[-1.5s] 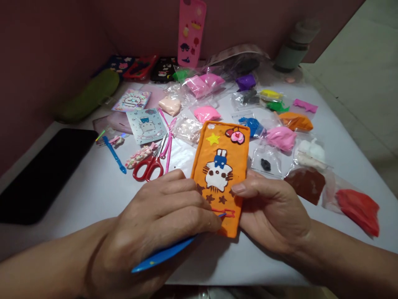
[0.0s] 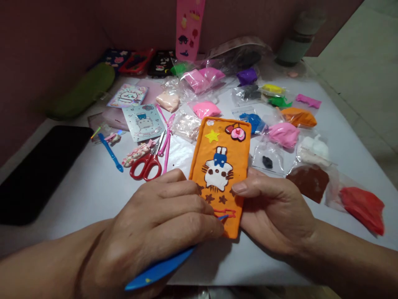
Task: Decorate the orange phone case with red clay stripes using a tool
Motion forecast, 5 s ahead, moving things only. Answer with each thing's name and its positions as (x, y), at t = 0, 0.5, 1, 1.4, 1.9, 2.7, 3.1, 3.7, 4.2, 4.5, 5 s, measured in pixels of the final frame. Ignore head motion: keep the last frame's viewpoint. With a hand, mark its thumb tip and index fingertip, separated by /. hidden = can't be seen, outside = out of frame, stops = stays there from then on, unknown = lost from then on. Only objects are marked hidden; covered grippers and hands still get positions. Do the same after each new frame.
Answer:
orange cat-decorated phone case: (220, 174) (219, 175) (220, 175) (219, 174) (219, 180) (227, 172) (226, 174) (226, 168) (224, 171) (224, 171) (219, 172)
blue blade-shaped sculpting tool: (177, 258) (174, 253) (174, 254) (178, 258) (158, 142) (186, 169) (188, 169) (189, 165) (188, 165) (187, 164) (159, 154)
left hand: (196, 231)/(227, 236) (195, 239)/(226, 237) (201, 245)/(229, 239) (205, 250)/(228, 241) (175, 153)/(178, 179) (193, 182)/(198, 202) (193, 180)/(204, 196) (201, 177)/(200, 199) (202, 177)/(192, 203) (199, 175)/(197, 197) (167, 164)/(187, 175)
right hand: (230, 189)/(226, 163) (231, 190)/(222, 161) (231, 190)/(223, 162) (232, 189)/(214, 151) (230, 185)/(219, 153) (231, 165)/(225, 158) (231, 161)/(226, 154) (240, 147)/(229, 139) (243, 151)/(239, 136) (246, 156)/(246, 135) (245, 160)/(254, 134)

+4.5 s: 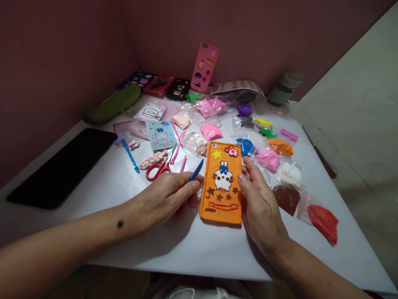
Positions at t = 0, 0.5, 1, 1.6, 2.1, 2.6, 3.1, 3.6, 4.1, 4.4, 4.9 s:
blue blade-shaped sculpting tool: (195, 173) (181, 162) (190, 203) (196, 210) (195, 219) stops
left hand: (204, 182)/(199, 200) (187, 170)/(197, 180) (206, 208)/(211, 214) (210, 205)/(222, 213) (226, 233)/(222, 220) (207, 213)/(221, 219) (205, 214)/(223, 217) stops
right hand: (240, 171)/(241, 155) (239, 174)/(247, 156) (248, 205)/(255, 180) (242, 234)/(230, 215) (234, 233)/(226, 217) stops

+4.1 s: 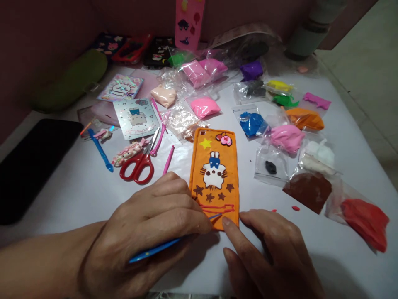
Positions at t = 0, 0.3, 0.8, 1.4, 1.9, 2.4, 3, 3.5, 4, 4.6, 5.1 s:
blue blade-shaped sculpting tool: (173, 242) (172, 241) (172, 241) (175, 242) (175, 248) (177, 245) (174, 248) (172, 250) (169, 253) (166, 253) (172, 254)
left hand: (191, 234)/(215, 238) (190, 231)/(215, 236) (190, 230)/(216, 234) (198, 227)/(220, 233) (199, 238)/(219, 237) (199, 245)/(219, 236) (197, 239)/(215, 235) (194, 241)/(214, 238) (190, 238)/(214, 239) (187, 236)/(210, 236) (193, 244)/(216, 243)

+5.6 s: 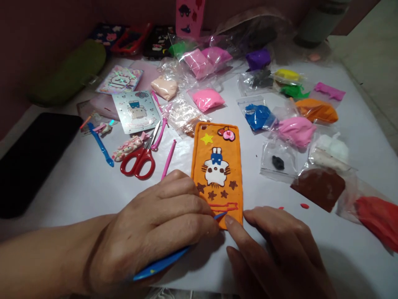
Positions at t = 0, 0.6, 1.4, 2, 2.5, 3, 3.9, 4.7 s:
blue blade-shaped sculpting tool: (178, 254) (176, 252) (170, 255) (155, 250) (156, 253) (158, 251) (152, 254) (149, 252)
left hand: (194, 236)/(222, 239) (195, 228)/(222, 234) (190, 233)/(219, 236) (178, 231)/(206, 230) (185, 238)/(208, 227) (186, 239)/(209, 230) (186, 244)/(205, 235) (183, 244)/(209, 231)

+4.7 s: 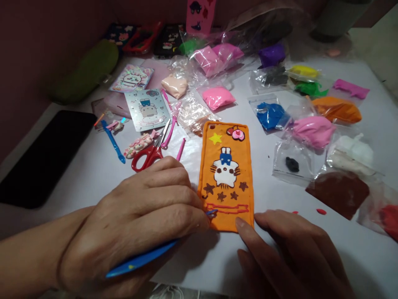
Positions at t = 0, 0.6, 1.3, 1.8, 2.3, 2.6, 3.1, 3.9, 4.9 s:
orange cat-decorated phone case: (226, 174) (226, 174) (226, 174) (205, 181) (213, 188) (221, 172) (220, 155) (221, 150) (222, 152)
blue blade-shaped sculpting tool: (162, 249) (163, 250) (161, 161) (156, 173) (152, 182) (154, 192) (135, 178) (158, 222) (167, 218)
left hand: (196, 243)/(221, 232) (194, 239)/(214, 233) (187, 167)/(194, 191) (184, 174)/(175, 208) (182, 185)/(175, 214) unknown

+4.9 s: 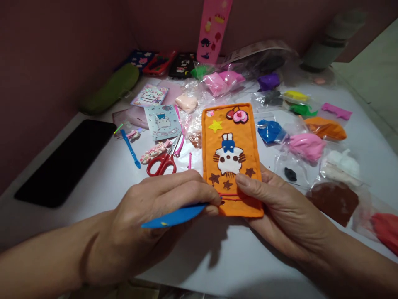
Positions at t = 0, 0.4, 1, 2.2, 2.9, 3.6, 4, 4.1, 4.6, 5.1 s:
blue blade-shaped sculpting tool: (185, 214) (182, 213) (183, 215) (181, 218) (176, 219) (182, 218) (181, 217) (173, 212) (176, 209) (167, 217)
left hand: (208, 207)/(218, 211) (208, 204)/(216, 212) (210, 208)/(218, 213) (199, 210)/(213, 216) (204, 207)/(216, 215) (200, 211)/(217, 216) (205, 210)/(217, 216) (203, 202)/(213, 210) (200, 203)/(210, 211) (196, 208)/(212, 213)
right hand: (229, 172)/(223, 154) (229, 175)/(220, 157) (230, 174)/(219, 156) (229, 175)/(221, 152) (231, 177)/(223, 151) (230, 177)/(221, 149) (230, 176)/(221, 146) (230, 176)/(222, 147) (231, 176)/(223, 153) (231, 177)/(222, 152)

